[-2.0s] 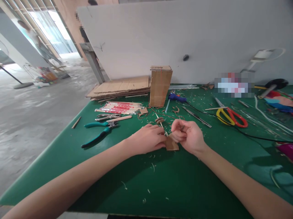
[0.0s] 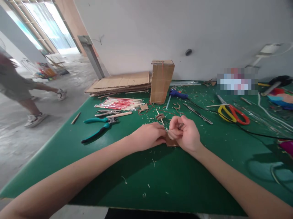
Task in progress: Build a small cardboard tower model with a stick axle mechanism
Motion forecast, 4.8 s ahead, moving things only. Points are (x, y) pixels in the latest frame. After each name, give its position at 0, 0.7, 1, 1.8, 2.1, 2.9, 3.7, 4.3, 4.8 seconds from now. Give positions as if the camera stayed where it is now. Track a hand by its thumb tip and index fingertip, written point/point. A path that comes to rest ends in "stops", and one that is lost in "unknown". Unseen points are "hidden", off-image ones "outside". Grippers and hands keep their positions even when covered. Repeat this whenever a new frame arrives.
bowtie-shaped cardboard scrap: (171, 142) (171, 143) (171, 143) (174, 138) (173, 138) (165, 123) (163, 113) (162, 110) (157, 101)
short thin stick: (180, 126) (179, 128) (178, 129) hidden hidden hidden (185, 116) stops
left hand: (165, 141)/(166, 140) (165, 141)/(167, 139) (166, 141)/(168, 140) (166, 140)/(164, 139) (166, 138)/(163, 138) (166, 131)/(163, 119) (160, 113)/(156, 105) (158, 111)/(155, 104) (158, 108)/(157, 106)
right hand: (180, 115)/(175, 129) (178, 119)/(175, 131) (175, 120)/(172, 131) (188, 113)/(182, 121) (172, 121)/(171, 118) (179, 115)/(177, 112) (181, 112)/(177, 109) (232, 114)/(236, 115) unknown

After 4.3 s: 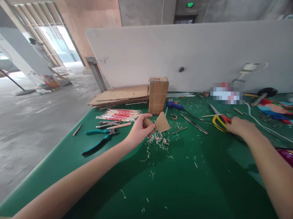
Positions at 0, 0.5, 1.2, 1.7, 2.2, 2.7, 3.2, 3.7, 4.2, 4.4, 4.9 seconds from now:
yellow and red scissors: (220, 118) hidden hidden (193, 122) (188, 127) (183, 133) (181, 133) stops
bowtie-shaped cardboard scrap: (158, 123) (154, 116) stops
left hand: (155, 124)/(152, 117) (155, 122)/(153, 120) (155, 118)/(149, 117) (152, 118)/(147, 118) stops

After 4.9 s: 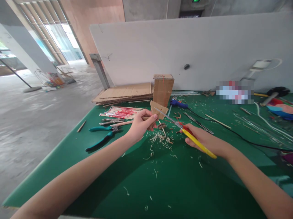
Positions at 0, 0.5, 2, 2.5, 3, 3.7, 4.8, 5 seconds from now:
yellow and red scissors: (185, 131) (185, 131) (185, 132) (184, 132) (183, 132) (186, 131) (191, 121) (193, 120)
bowtie-shaped cardboard scrap: (158, 112) (158, 112) (158, 113) (157, 113) (157, 113) (146, 104) (168, 127) (169, 125)
left hand: (157, 116)/(153, 118) (157, 116)/(153, 119) (157, 117)/(152, 121) (156, 117)/(152, 121) (156, 117)/(151, 121) (147, 108)/(143, 112) (170, 131)/(167, 126) (172, 133)/(171, 133)
right hand: (183, 139)/(183, 135) (181, 139)/(185, 136) (181, 139)/(185, 137) (180, 139)/(184, 137) (180, 140)/(184, 138) (184, 140)/(185, 138) (176, 131)/(175, 128) (178, 130)/(177, 129)

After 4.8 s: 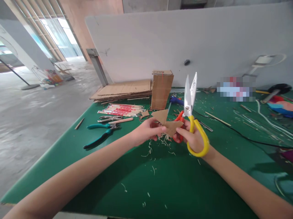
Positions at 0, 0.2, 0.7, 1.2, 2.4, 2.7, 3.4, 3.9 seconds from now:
yellow and red scissors: (190, 117) (192, 117) (198, 124) (189, 131) (187, 132) (188, 131) (188, 132) (184, 131)
bowtie-shaped cardboard scrap: (167, 123) (168, 122) (145, 107) (154, 108) stops
left hand: (168, 128)/(166, 123) (171, 130)/(170, 130) (153, 112)/(151, 114) (159, 118)/(158, 119) (160, 118)/(159, 119) (160, 119)/(159, 119) (160, 118)/(158, 120) (157, 115)/(157, 117)
right hand: (175, 128)/(174, 125) (177, 127)/(175, 126) (195, 132)/(190, 130) (188, 140)/(187, 136) (188, 141)/(186, 138) (187, 141)/(185, 138) (185, 140)/(184, 136) (183, 141)/(184, 139)

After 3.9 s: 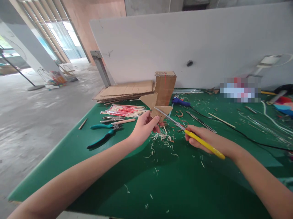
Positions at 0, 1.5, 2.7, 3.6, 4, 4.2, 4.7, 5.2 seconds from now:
yellow and red scissors: (188, 132) (195, 131) stops
bowtie-shaped cardboard scrap: (157, 109) (180, 129) (201, 114) (184, 136) (177, 145) stops
stick axle with cardboard discs: (164, 125) (164, 125) (164, 125) (161, 123) (160, 122) (161, 122) (159, 123) (161, 120)
left hand: (160, 116)/(160, 118) (176, 139)/(172, 142) (162, 123)/(160, 127) (153, 115)/(153, 114) (154, 119)/(155, 115) (155, 119)/(155, 116) (153, 122)/(154, 121) (153, 122)/(156, 118)
right hand: (187, 142)/(188, 140) (173, 134)/(170, 139) (192, 118)/(193, 125) (165, 127)/(166, 124) (165, 126)/(163, 121) (165, 126)/(163, 122) (163, 127)/(162, 122) (164, 123)/(162, 119)

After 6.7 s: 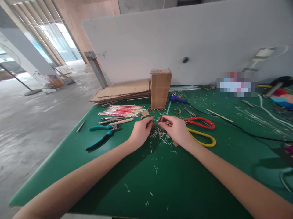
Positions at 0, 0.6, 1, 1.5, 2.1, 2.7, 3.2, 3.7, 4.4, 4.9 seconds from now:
short thin stick: hidden hidden hidden hidden hidden hidden hidden (175, 128) (170, 123) (162, 121)
stick axle with cardboard discs: (160, 120) (159, 123) (157, 124) (158, 121) (158, 121) (165, 120) (163, 126) stops
small cardboard disc: hidden hidden hidden (149, 121) (148, 122) (145, 114) (145, 114) (146, 114) (145, 117) (149, 121)
left hand: (152, 123)/(156, 121) (149, 125)/(155, 123) (150, 126)/(156, 123) (155, 123)/(151, 116) (155, 124)/(155, 119) (144, 113)/(147, 112) (142, 112)/(147, 111) (148, 117)/(148, 114) (149, 119)/(150, 114) (154, 124)/(155, 120)
right hand: (159, 123)/(159, 120) (159, 127)/(157, 121) (158, 127)/(157, 120) (159, 123)/(157, 119) (159, 127)/(157, 117) (162, 125)/(162, 119) (161, 129)/(159, 121) (181, 120)/(181, 117) (175, 121)/(175, 124) (169, 125)/(171, 122)

